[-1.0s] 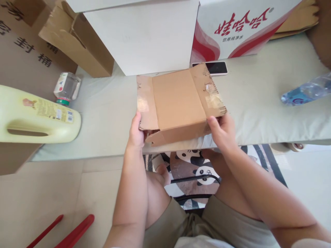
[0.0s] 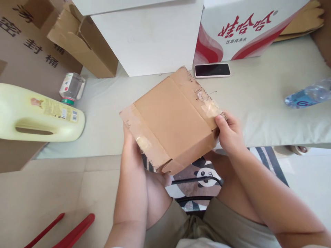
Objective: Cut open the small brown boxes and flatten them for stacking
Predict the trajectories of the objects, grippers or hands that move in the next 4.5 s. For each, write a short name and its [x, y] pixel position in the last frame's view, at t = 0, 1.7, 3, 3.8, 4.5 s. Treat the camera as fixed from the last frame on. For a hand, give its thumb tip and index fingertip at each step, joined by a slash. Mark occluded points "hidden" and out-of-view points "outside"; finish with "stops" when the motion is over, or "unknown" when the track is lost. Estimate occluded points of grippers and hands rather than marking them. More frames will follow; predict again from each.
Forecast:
small brown cardboard box with rounded tabs: [87, 43] [87, 43] [62, 62] hidden [168, 104]
left hand: [137, 114]/[138, 116] [129, 111]/[138, 111] [108, 117]/[105, 129] [91, 126]/[95, 128] [131, 113]/[148, 106]
right hand: [213, 114]/[210, 120] outside [87, 67]/[89, 63] unknown

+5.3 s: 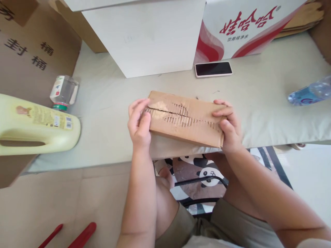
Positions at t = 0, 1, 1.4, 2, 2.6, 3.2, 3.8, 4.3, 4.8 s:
small brown cardboard box with rounded tabs: [185, 121] [189, 85] [206, 99] [191, 105] [177, 125] [169, 125] [166, 132] [162, 130] [166, 129]
white utility knife: [208, 116] [208, 116] [208, 116] [208, 116] [208, 116] [205, 114] [268, 96] [224, 158] [230, 161]
left hand: [149, 113]/[149, 104] [139, 107]/[152, 112] [178, 129]/[173, 142] [174, 139]/[169, 128] [150, 119]/[137, 102] [147, 119]/[135, 104] [150, 121]/[139, 105] stops
right hand: [222, 120]/[212, 118] [199, 136]/[193, 116] [221, 124]/[214, 109] [219, 124]/[211, 112] [196, 142]/[191, 131] [207, 124]/[209, 110] [236, 153]/[264, 103] [216, 154]/[206, 157] [221, 153]/[211, 161]

